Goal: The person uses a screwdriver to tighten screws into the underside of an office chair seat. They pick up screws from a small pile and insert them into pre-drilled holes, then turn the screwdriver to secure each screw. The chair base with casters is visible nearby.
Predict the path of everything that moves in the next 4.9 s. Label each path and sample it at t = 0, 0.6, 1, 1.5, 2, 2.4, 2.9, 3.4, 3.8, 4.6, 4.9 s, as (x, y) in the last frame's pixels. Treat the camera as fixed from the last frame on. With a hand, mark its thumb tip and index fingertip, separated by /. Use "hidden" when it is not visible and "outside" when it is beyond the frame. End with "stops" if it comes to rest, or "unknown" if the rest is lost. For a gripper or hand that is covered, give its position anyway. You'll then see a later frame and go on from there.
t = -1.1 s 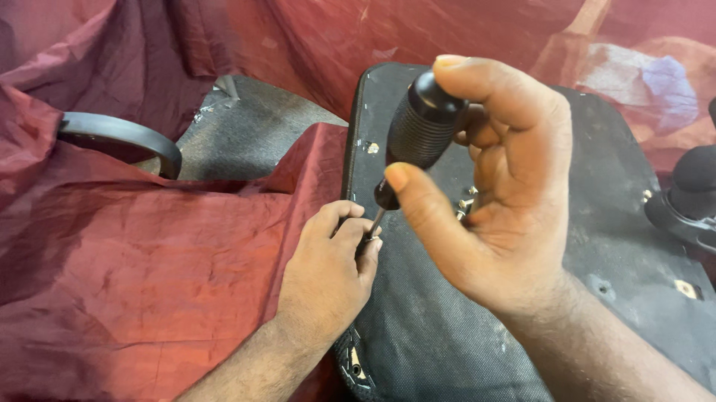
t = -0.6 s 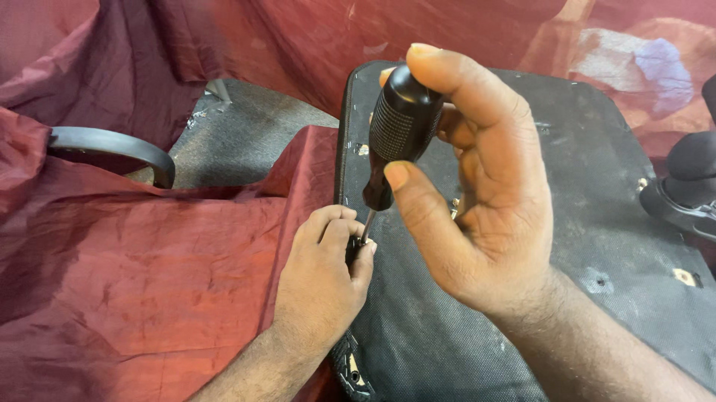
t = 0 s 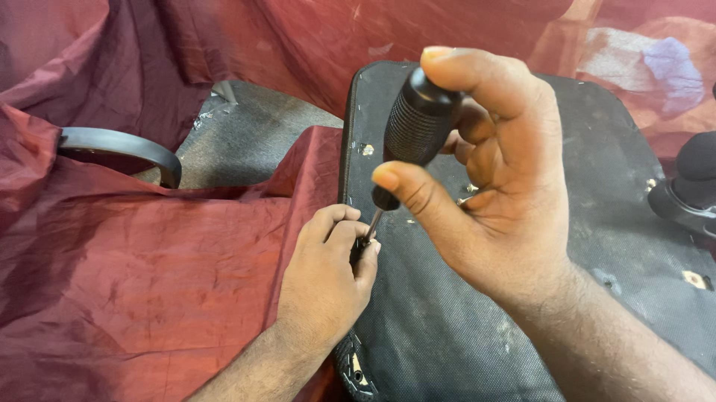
right hand: (389, 179)/(455, 70) (377, 191)/(439, 72) (386, 169)/(424, 42) (405, 184)/(433, 49) (387, 194)/(432, 43) (378, 193)/(444, 66) (372, 201)/(444, 66) (380, 193)/(450, 55) (386, 196)/(449, 58) (391, 185)/(437, 31) (376, 188)/(446, 37)

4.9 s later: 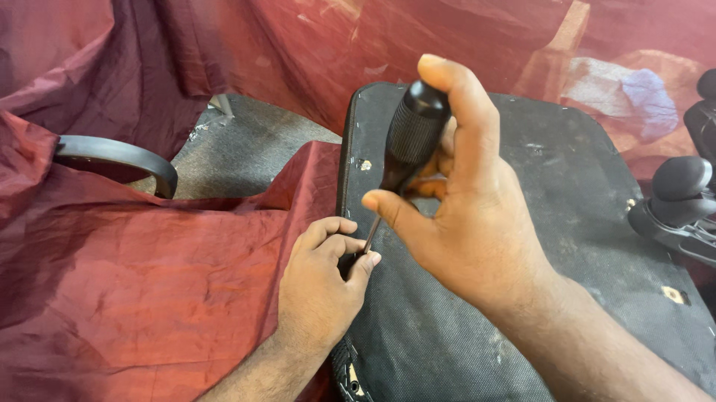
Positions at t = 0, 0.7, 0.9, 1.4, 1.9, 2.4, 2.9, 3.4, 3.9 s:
right hand: (372, 200)/(439, 64) (391, 186)/(443, 65) (371, 184)/(427, 66) (374, 181)/(419, 72) (382, 185)/(420, 80) (382, 202)/(425, 91) (383, 195)/(435, 81) (389, 197)/(436, 78) (399, 193)/(446, 88)

